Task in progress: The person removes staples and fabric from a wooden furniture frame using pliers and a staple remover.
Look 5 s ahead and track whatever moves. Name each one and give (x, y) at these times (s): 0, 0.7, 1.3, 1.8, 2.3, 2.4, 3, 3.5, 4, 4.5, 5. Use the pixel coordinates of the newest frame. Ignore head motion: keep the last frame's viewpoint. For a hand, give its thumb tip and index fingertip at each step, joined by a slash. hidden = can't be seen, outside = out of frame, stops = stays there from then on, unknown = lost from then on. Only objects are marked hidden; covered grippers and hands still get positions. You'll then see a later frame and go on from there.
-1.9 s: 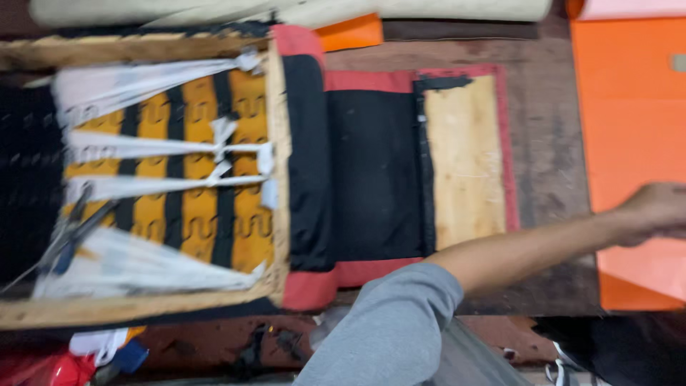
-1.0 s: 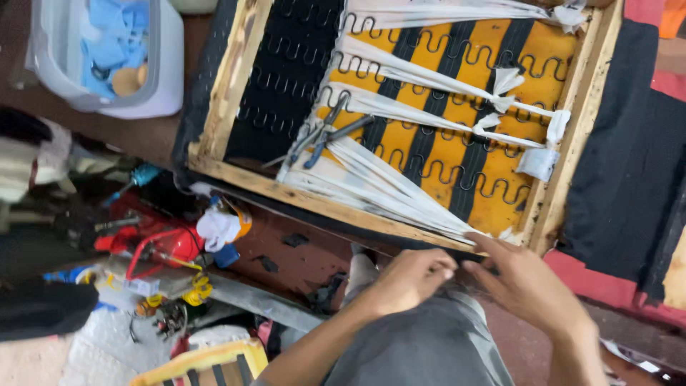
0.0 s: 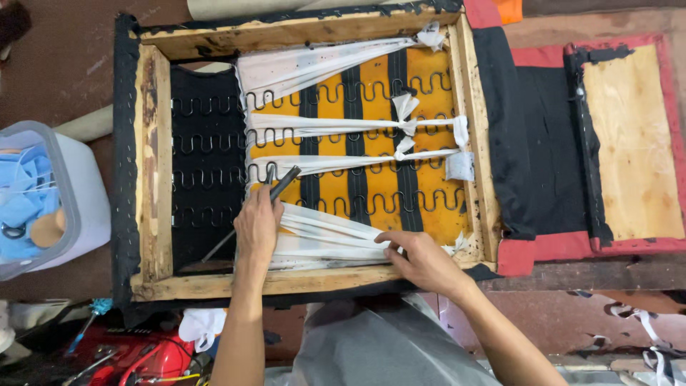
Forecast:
blue-handled needle-nose pliers: (269, 177) (250, 194) (291, 221) (330, 234) (216, 223) (188, 225) (164, 247) (153, 246) (132, 249) (183, 238) (166, 240)
metal-handled staple remover: (274, 191) (134, 223) (158, 225) (161, 235) (55, 208) (66, 216) (78, 242) (78, 239) (84, 242) (68, 235) (70, 236)
left hand: (278, 200)/(268, 188) (184, 223)/(174, 219) (203, 232)/(197, 217) (207, 246)/(201, 227) (111, 220)/(98, 220) (118, 233)/(107, 230) (128, 255)/(122, 248) (128, 254)/(121, 249) (134, 255)/(121, 255) (122, 239)/(113, 250) (125, 239)/(110, 255)
right hand: (384, 251)/(377, 239) (253, 222)/(239, 210) (280, 239)/(299, 208) (335, 252)/(339, 229) (215, 243)/(221, 236) (188, 245)/(194, 232) (171, 257)/(170, 239) (166, 255)/(156, 237) (136, 263)/(143, 271) (184, 256)/(196, 242) (168, 254)/(176, 235)

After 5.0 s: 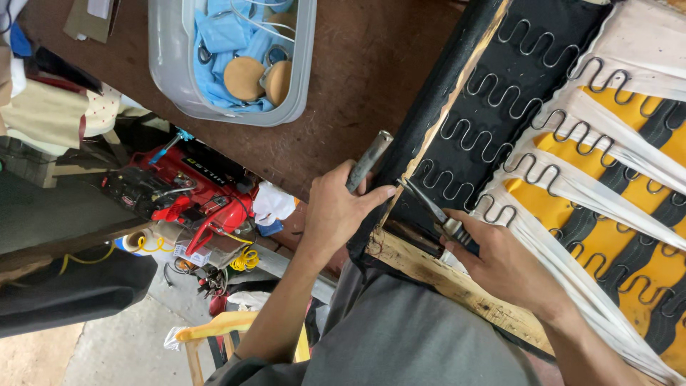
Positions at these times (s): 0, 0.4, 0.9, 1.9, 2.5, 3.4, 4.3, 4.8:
blue-handled needle-nose pliers: (447, 224) (443, 232) (433, 210) (459, 207) (458, 201) (466, 179) (507, 212) (484, 212)
metal-handled staple remover: (361, 172) (361, 172) (360, 173) (378, 146) (378, 146) (371, 151) (381, 5) (389, 34)
left hand: (392, 188)/(359, 193) (392, 192)/(358, 194) (393, 196)/(359, 193) (411, 162)/(388, 158) (411, 163)/(386, 166) (412, 167)/(385, 157) outside/(408, 51) (439, 12)/(413, 70)
right hand: (441, 241)/(441, 210) (438, 251)/(425, 245) (444, 224)/(442, 197) (448, 222)/(452, 192) (452, 217)/(450, 186) (446, 200)/(443, 183) (489, 230)/(489, 201) (465, 235)/(465, 202)

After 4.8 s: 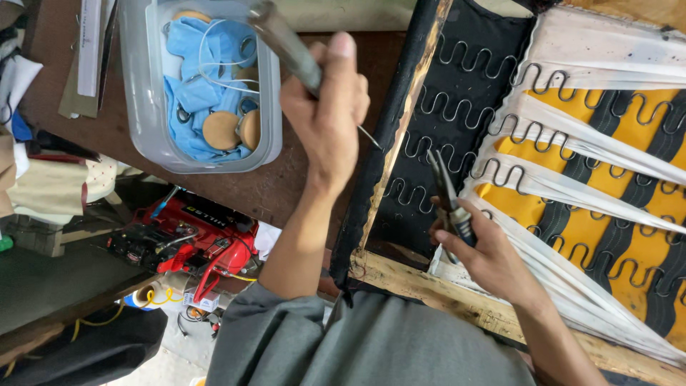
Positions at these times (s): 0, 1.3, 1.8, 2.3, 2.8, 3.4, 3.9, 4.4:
blue-handled needle-nose pliers: (453, 212) (558, 48) (519, 139) (529, 156) (567, 135) (488, 142) (662, 102) (566, 137)
metal-handled staple remover: (311, 75) (269, 93) (280, 77) (280, 33) (375, 44) (327, 22) (282, 75) (248, 33)
left hand: (346, 52)/(340, 99) (276, 63)/(281, 86) (273, 45)/(281, 78) outside/(304, 32) (411, 21)/(403, 71) outside/(354, 33) (290, 49)/(293, 73) outside/(269, 36)
right hand: (439, 236)/(435, 205) (521, 128)/outside (499, 191)/(517, 110) (507, 201)/(527, 128) (539, 176)/(583, 98) (516, 168)/(463, 71) (576, 162)/outside (525, 189)/(575, 94)

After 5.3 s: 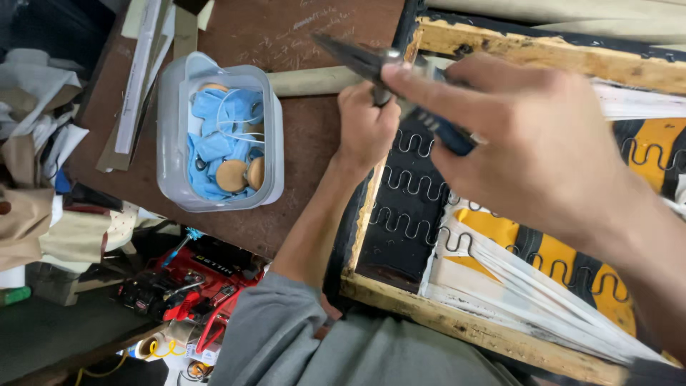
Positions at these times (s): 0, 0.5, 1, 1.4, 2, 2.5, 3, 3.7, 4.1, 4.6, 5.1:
blue-handled needle-nose pliers: (418, 94) (559, 56) (531, 114) (504, 109) (424, 63) (532, 85) (461, 79) (510, 44) (574, 81) (466, 166) (418, 182)
metal-handled staple remover: (382, 94) (280, 93) (267, 93) (324, 77) (293, 72) (278, 117) (318, 84) (275, 90) (290, 119) (294, 60) (345, 131)
left hand: (400, 76)/(401, 88) (280, 70)/(285, 92) (261, 64)/(272, 94) (346, 60)/(346, 94) (311, 60)/(315, 87) (277, 98)/(286, 121) (338, 62)/(341, 94) (279, 62)/(286, 88) (290, 94)/(293, 114) (324, 72)/(303, 93) (371, 145)/(356, 147)
right hand: (452, 134)/(425, 60) (498, 117)/(548, 12) (501, 153)/(541, 69) (481, 143)/(520, 55) (414, 124)/(385, 44) (491, 131)/(544, 43) (449, 117)/(467, 30) (462, 110)/(489, 39) (515, 144)/(594, 35) (454, 192)/(446, 161) (416, 202)/(413, 169)

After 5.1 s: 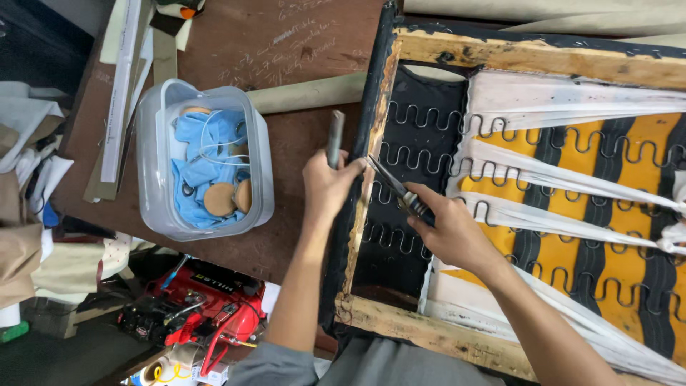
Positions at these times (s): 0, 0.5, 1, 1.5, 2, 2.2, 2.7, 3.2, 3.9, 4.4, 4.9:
blue-handled needle-nose pliers: (412, 200) (409, 194) (408, 189) (406, 189) (407, 192) (405, 193) (405, 199) (405, 193) (401, 195) (413, 204) (400, 211)
metal-handled staple remover: (334, 148) (339, 161) (338, 159) (340, 161) (342, 161) (341, 162) (343, 161) (341, 161) (342, 162) (333, 167) (330, 170)
left hand: (363, 161)/(347, 163) (362, 166)/(347, 164) (366, 165)/(350, 162) (365, 164)/(350, 163) (367, 166)/(352, 166) (366, 166)/(351, 164) (364, 167)/(347, 179) (365, 167)/(347, 175) (365, 166)/(346, 181) (361, 178)/(351, 164) (357, 183)/(349, 163)
right hand: (411, 222)/(406, 187) (416, 208)/(404, 178) (420, 205)/(406, 176) (421, 206)/(407, 174) (419, 212)/(408, 181) (417, 213)/(406, 179) (410, 217)/(404, 184) (417, 211)/(405, 180) (406, 214)/(402, 182) (413, 222)/(411, 190) (404, 226)/(398, 195)

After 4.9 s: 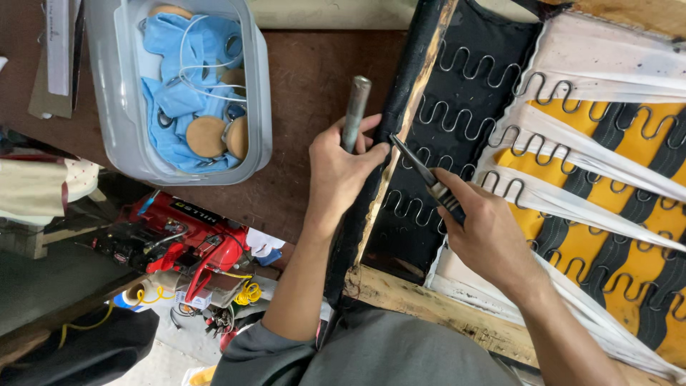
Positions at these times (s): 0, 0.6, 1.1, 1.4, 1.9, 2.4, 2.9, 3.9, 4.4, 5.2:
blue-handled needle-nose pliers: (437, 190) (431, 159) (531, 253) (469, 197) (431, 205) (431, 203) (417, 204) (475, 238) (474, 231) (454, 227)
metal-handled staple remover: (352, 124) (354, 128) (349, 136) (332, 140) (344, 151) (342, 150) (341, 155) (330, 192) (298, 190) (312, 178)
black upholstery fabric: (390, 120) (390, 120) (390, 120) (390, 120) (390, 120) (390, 120) (390, 120) (359, 171) (357, 214) (314, 187)
left hand: (386, 147)/(378, 117) (390, 144)/(378, 117) (383, 146)/(369, 121) (376, 164)/(363, 136) (373, 169)/(361, 142) (372, 168)/(361, 144) (372, 170)/(360, 146) (339, 212)/(326, 213) (328, 202)/(308, 203) (331, 210)/(306, 198)
right hand: (439, 209)/(437, 169) (453, 184)/(435, 146) (482, 183)/(465, 182) (463, 227)/(455, 202) (427, 223)/(423, 187) (427, 220)/(422, 185) (410, 222)/(394, 205) (465, 250)/(457, 236) (462, 247)/(457, 229) (436, 239)/(443, 216)

